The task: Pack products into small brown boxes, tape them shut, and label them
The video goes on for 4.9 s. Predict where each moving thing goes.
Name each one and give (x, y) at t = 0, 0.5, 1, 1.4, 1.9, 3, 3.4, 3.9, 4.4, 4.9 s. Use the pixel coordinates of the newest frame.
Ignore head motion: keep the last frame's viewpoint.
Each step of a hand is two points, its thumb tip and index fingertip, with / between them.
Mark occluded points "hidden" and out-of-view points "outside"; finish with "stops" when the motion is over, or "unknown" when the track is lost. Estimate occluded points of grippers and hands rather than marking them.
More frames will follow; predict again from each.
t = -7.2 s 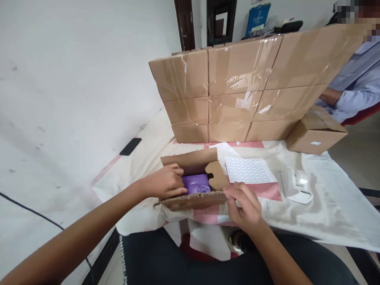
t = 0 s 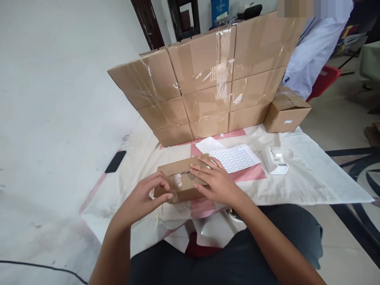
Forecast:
small brown cardboard box with torn top: (184, 179) (184, 177) (184, 178) (185, 176) (184, 177) (184, 176) (185, 177) (178, 172) (181, 174) (181, 174)
white sheet of labels: (236, 158) (236, 158) (236, 158) (236, 158) (236, 158) (236, 158) (236, 158) (228, 162) (243, 166) (246, 166)
left hand: (170, 192)/(165, 194) (180, 178)/(173, 176) (180, 178)/(172, 176) (182, 180)/(174, 176) (180, 179)/(175, 173) (177, 163)/(178, 164) (176, 167)/(175, 162) (194, 187)/(193, 166) (259, 160)/(253, 149) (254, 164)/(255, 157)
right hand: (197, 185)/(189, 172) (197, 183)/(191, 172) (198, 182)/(192, 173) (197, 182)/(192, 172) (197, 182)/(192, 173) (196, 182)/(191, 175) (229, 164)/(222, 153) (238, 153)/(243, 142) (257, 154)/(262, 164) (257, 163)/(252, 168)

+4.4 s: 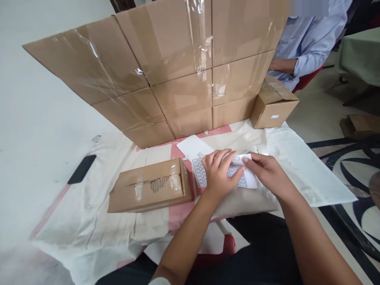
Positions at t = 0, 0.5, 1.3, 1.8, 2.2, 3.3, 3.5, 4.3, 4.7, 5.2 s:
white sheet of labels: (226, 172) (228, 171) (229, 170) (228, 171) (226, 164) (219, 167) stops
small white label sticker: hidden hidden hidden (239, 161) (235, 160) (222, 157) (193, 177) (184, 185) stops
left hand: (243, 163)/(236, 151) (237, 169)/(239, 159) (232, 166)/(238, 159) (222, 163)/(227, 156) (216, 163)/(218, 160) (215, 223)/(212, 228) (156, 212)/(150, 217) (120, 191)/(109, 177) (122, 191)/(102, 177) (121, 191)/(104, 176)
right hand: (241, 158)/(246, 169) (240, 169)/(235, 174) (240, 167)/(245, 179) (238, 162)/(247, 173) (236, 146)/(232, 145) (221, 159)/(223, 164) (194, 178)/(198, 182) (184, 187)/(188, 189) (185, 184)/(196, 184) (187, 184)/(186, 186)

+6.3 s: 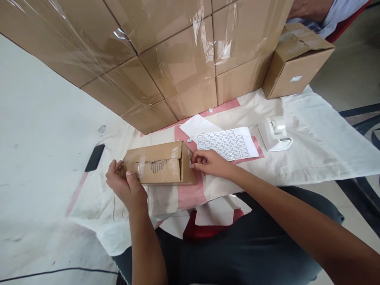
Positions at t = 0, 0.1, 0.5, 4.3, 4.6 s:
small brown cardboard box: hidden hidden hidden (145, 168) (168, 179)
right hand: (192, 166)/(195, 165) (191, 168)/(194, 165) (186, 188)/(183, 140) (164, 186)/(148, 177) (185, 191)/(166, 183)

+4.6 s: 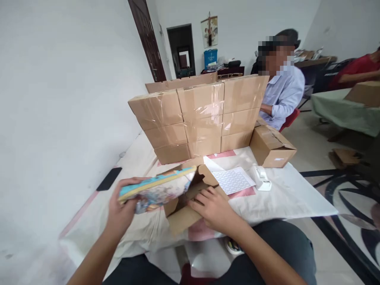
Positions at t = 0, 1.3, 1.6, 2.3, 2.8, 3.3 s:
small brown cardboard box: (190, 198) (197, 210) (195, 204) (198, 197) (195, 194) (194, 195)
colorful zippered pencil pouch: (159, 191) (196, 208) (196, 208) hidden hidden hidden
left hand: (137, 193)/(137, 178) (174, 215)/(172, 219) (168, 196)/(171, 204) (179, 200)/(185, 190) (192, 207)/(197, 190) (192, 208)/(198, 190)
right hand: (201, 208)/(188, 200) (209, 191)/(214, 200) (219, 189)/(214, 193) (216, 188)/(218, 178) (272, 172)/(268, 176) (262, 177)/(266, 182)

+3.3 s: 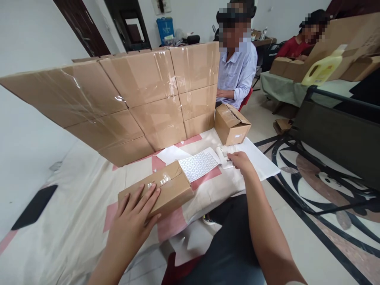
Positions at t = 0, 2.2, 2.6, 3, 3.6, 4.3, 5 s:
piece of clear tape: hidden hidden (231, 161) (231, 159) (229, 161) (235, 168) (164, 234)
right hand: (227, 155)/(231, 160) (233, 161)/(238, 158) (230, 163)/(232, 166) (230, 159)/(235, 164) (228, 165)/(232, 167) (230, 171)/(236, 174) (174, 243)/(161, 245)

